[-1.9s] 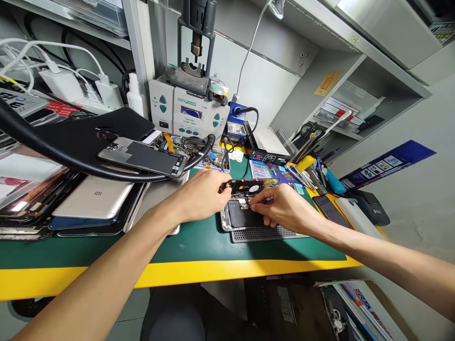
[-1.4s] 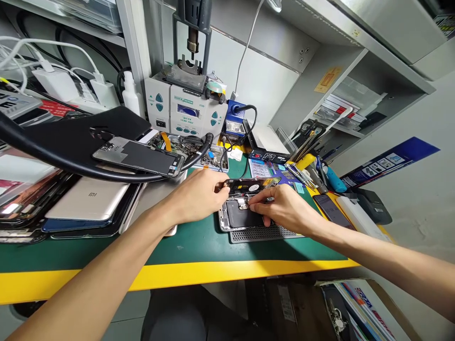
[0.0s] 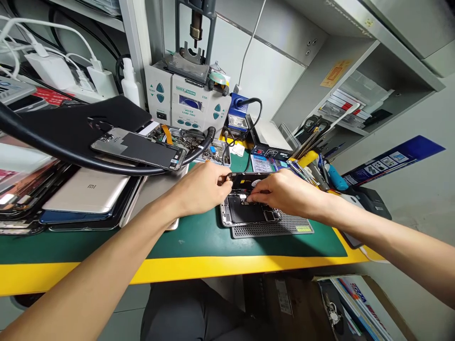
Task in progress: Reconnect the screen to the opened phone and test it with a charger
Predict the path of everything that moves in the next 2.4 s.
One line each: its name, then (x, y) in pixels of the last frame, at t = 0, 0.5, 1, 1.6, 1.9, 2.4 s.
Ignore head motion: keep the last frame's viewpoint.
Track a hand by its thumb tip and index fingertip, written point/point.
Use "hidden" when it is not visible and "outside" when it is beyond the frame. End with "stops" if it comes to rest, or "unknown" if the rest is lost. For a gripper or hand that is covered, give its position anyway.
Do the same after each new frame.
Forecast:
phone screen with round white sticker: (247, 182) (248, 182) (263, 180) (270, 179) (275, 173) (315, 175)
left hand: (231, 184)/(215, 185) (231, 184)/(216, 185) (236, 183)/(221, 188) (239, 183)/(228, 192) (239, 180)/(227, 188) (262, 175)/(254, 177)
right hand: (252, 196)/(250, 201) (254, 202)/(262, 210) (279, 190)/(277, 188) (263, 197)/(265, 202) (298, 182)/(301, 159) (307, 161)/(296, 154)

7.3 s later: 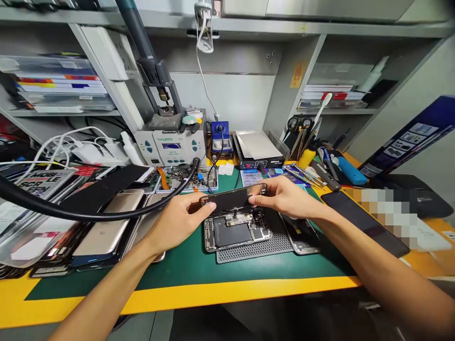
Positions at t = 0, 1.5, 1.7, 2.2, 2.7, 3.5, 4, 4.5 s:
right hand: (250, 201)/(255, 204) (245, 222)/(242, 223) (247, 221)/(242, 224) (248, 227)/(240, 225) (252, 229)/(236, 219) (261, 225)/(235, 217) (247, 232)/(236, 220) (242, 235)/(235, 222)

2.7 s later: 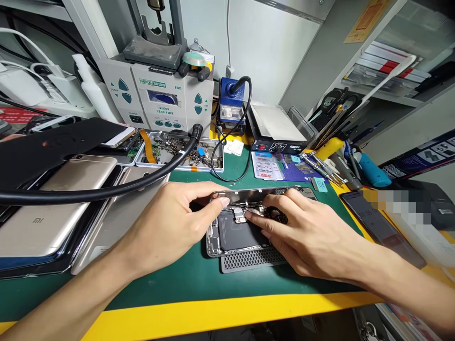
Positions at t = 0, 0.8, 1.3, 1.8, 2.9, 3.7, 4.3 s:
left hand: (230, 199)/(234, 198) (227, 197)/(227, 199) (230, 197)/(231, 201) (228, 201)/(229, 202) (228, 202)/(229, 199) (228, 200)/(230, 203) (226, 200)/(229, 207)
right hand: (271, 232)/(249, 215) (279, 225)/(248, 213) (267, 238)/(252, 219) (260, 240)/(249, 221) (265, 241)/(248, 226) (263, 236)/(252, 230) (263, 241)/(239, 222)

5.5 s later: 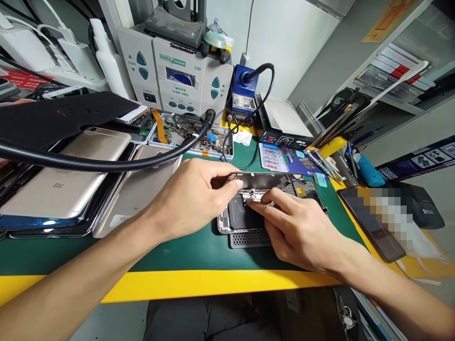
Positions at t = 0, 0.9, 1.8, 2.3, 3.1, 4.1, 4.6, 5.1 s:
left hand: (242, 182)/(243, 190) (242, 181)/(237, 195) (242, 182)/(238, 195) (241, 182)/(242, 191) (242, 182)/(241, 194) (241, 183)/(235, 196) (239, 181)/(241, 192) (242, 182)/(232, 198)
right hand: (271, 218)/(250, 207) (261, 216)/(261, 220) (270, 217)/(252, 209) (264, 217)/(251, 215) (269, 215)/(249, 202) (271, 215)/(252, 206) (265, 214)/(260, 219) (269, 213)/(257, 217)

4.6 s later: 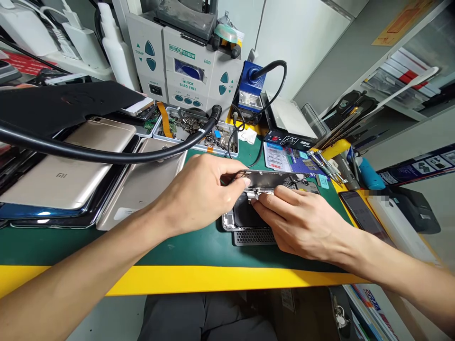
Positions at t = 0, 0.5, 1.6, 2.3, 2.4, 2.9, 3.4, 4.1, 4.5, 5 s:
cracked black phone screen with metal backing: (264, 180) (267, 181) (274, 195) (264, 213) stops
left hand: (247, 179)/(247, 190) (250, 180)/(239, 196) (253, 196)/(257, 191) (232, 230)/(253, 201) (231, 229)/(254, 199) (227, 222)/(259, 191) (228, 221)/(254, 188) stops
right hand: (270, 213)/(264, 218) (274, 212)/(262, 215) (306, 220)/(308, 174) (283, 235)/(276, 180) (283, 235)/(277, 178) (282, 230)/(279, 173) (283, 228)/(281, 171) (283, 227)/(285, 168) stops

